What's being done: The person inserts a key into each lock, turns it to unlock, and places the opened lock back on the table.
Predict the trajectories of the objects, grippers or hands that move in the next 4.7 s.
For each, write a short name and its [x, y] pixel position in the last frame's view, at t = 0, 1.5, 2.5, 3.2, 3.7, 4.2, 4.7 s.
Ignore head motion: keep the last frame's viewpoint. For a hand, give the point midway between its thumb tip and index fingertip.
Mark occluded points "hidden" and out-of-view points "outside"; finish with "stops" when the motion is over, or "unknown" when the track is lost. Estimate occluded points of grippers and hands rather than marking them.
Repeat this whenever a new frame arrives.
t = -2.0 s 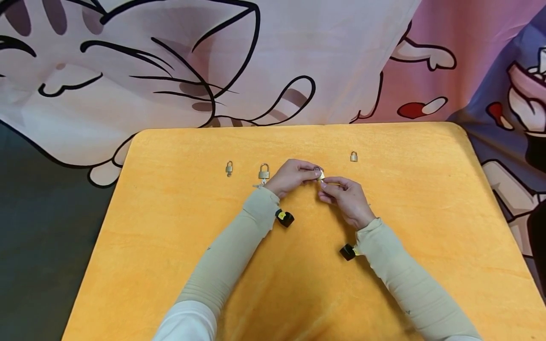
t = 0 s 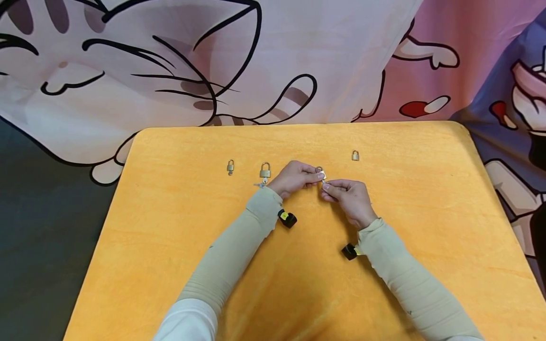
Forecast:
small brass padlock: [322, 174] [324, 171] [325, 170] [323, 170] [317, 167] [311, 170] hidden
small silver key: [324, 183] [325, 179] [326, 178] [324, 178] [317, 177] [311, 179] hidden
left hand: [324, 177] [327, 173] [326, 170] [325, 171] [319, 167] [310, 171] [345, 149]
right hand: [324, 185] [323, 180] [323, 179] [323, 180] [341, 178] [374, 194] [368, 209]

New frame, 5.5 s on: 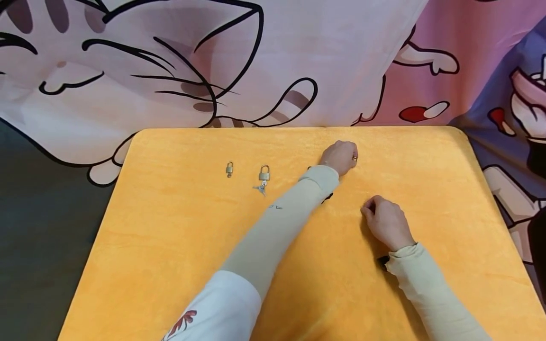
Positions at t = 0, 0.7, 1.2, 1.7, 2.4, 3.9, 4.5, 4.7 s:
small brass padlock: [352, 163] [350, 166] [342, 173] [341, 180] [340, 180] [344, 182] stops
small silver key: hidden [358, 195] [347, 191] stops
left hand: [357, 161] [353, 164] [344, 170] [343, 178] [341, 179] [346, 183] stops
right hand: [366, 209] [360, 197] [350, 192] stops

